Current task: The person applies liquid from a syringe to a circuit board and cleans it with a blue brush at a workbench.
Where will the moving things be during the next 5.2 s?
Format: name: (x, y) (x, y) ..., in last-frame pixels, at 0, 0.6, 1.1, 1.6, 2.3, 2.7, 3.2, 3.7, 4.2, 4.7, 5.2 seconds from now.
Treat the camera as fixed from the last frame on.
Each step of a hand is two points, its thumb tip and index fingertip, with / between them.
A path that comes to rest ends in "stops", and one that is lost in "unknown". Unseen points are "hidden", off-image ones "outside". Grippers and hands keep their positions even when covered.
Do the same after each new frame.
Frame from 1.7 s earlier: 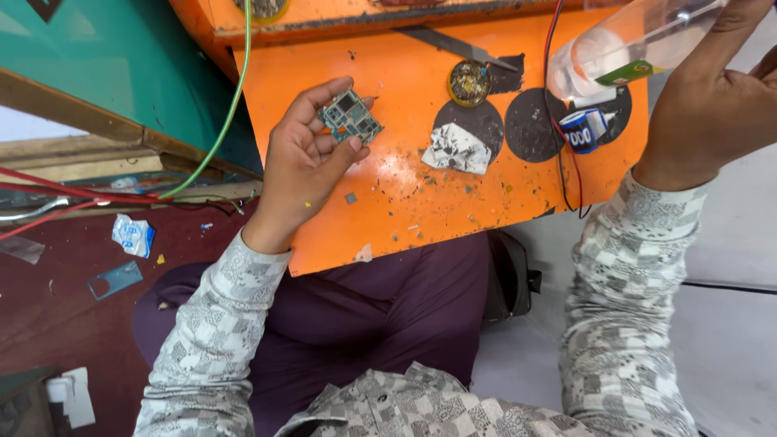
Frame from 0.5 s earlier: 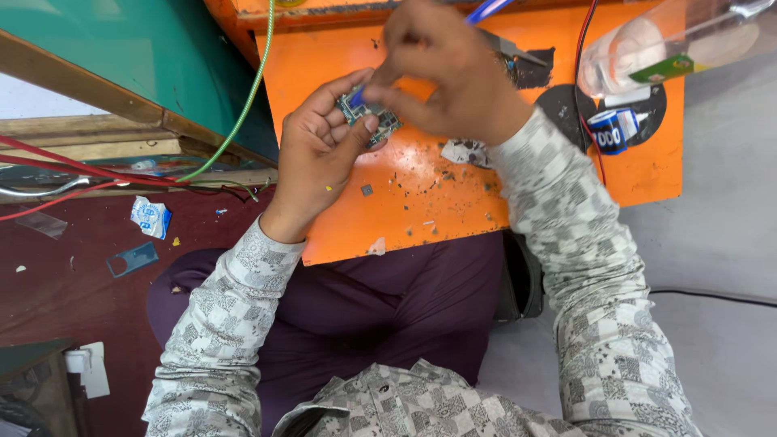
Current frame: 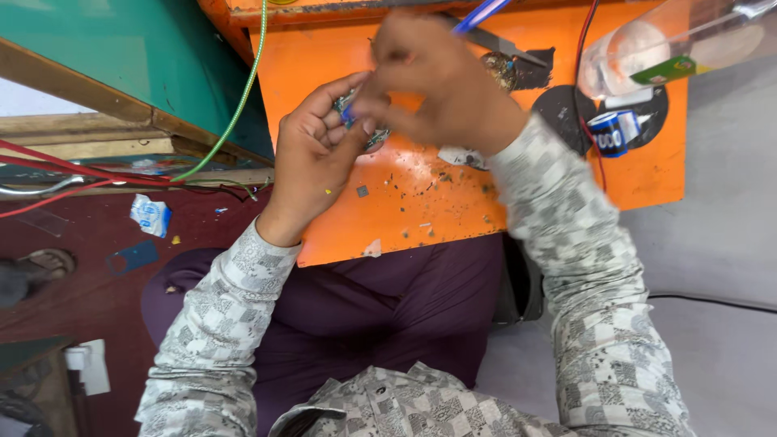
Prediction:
blue brush: (474, 19) (487, 17) (479, 27) (466, 37) (478, 28) (492, 23) (477, 32) (495, 13) (473, 26) (465, 23) (485, 9)
right hand: (370, 113)/(389, 95) (370, 109)/(388, 96) (370, 117)/(391, 100) (368, 123)/(388, 110) (370, 118)/(391, 103) (365, 112)/(386, 96) (366, 123)/(383, 109) (373, 114)/(388, 94) (381, 124)/(392, 107) (379, 130)/(385, 113) (383, 132)/(386, 115)

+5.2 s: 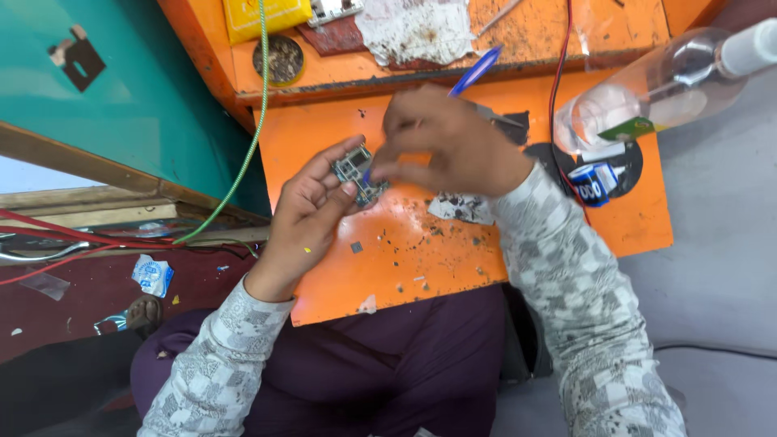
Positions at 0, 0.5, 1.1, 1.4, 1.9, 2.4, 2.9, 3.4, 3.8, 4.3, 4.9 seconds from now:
blue brush: (464, 84) (471, 79) (463, 83) (457, 89) (465, 81) (466, 72) (451, 77) (428, 96) (462, 72) (426, 93) (425, 95)
left hand: (353, 186)/(361, 140) (355, 187)/(364, 144) (358, 192)/(362, 145) (359, 189)/(361, 142) (349, 184)/(350, 137) (350, 186)/(353, 141) (351, 185)/(348, 153) (356, 186)/(362, 150) stops
right hand: (378, 191)/(380, 176) (376, 185)/(385, 167) (364, 181)/(369, 164) (364, 181)/(372, 164) (369, 184)/(373, 171) (367, 182)/(381, 164) (363, 189)/(382, 166) (372, 204)/(386, 173) (372, 196)/(391, 169) (369, 206)/(384, 179) (368, 207)/(384, 182)

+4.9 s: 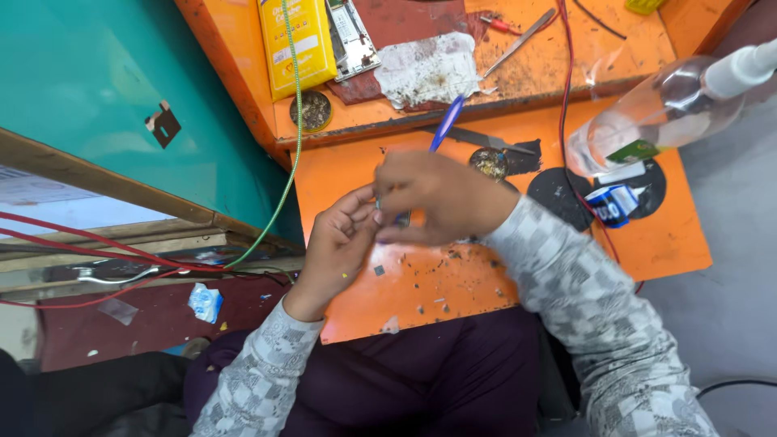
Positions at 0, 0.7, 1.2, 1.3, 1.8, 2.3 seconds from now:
blue brush: (442, 132) (480, 109) (445, 134) (477, 113) (441, 137) (452, 135)

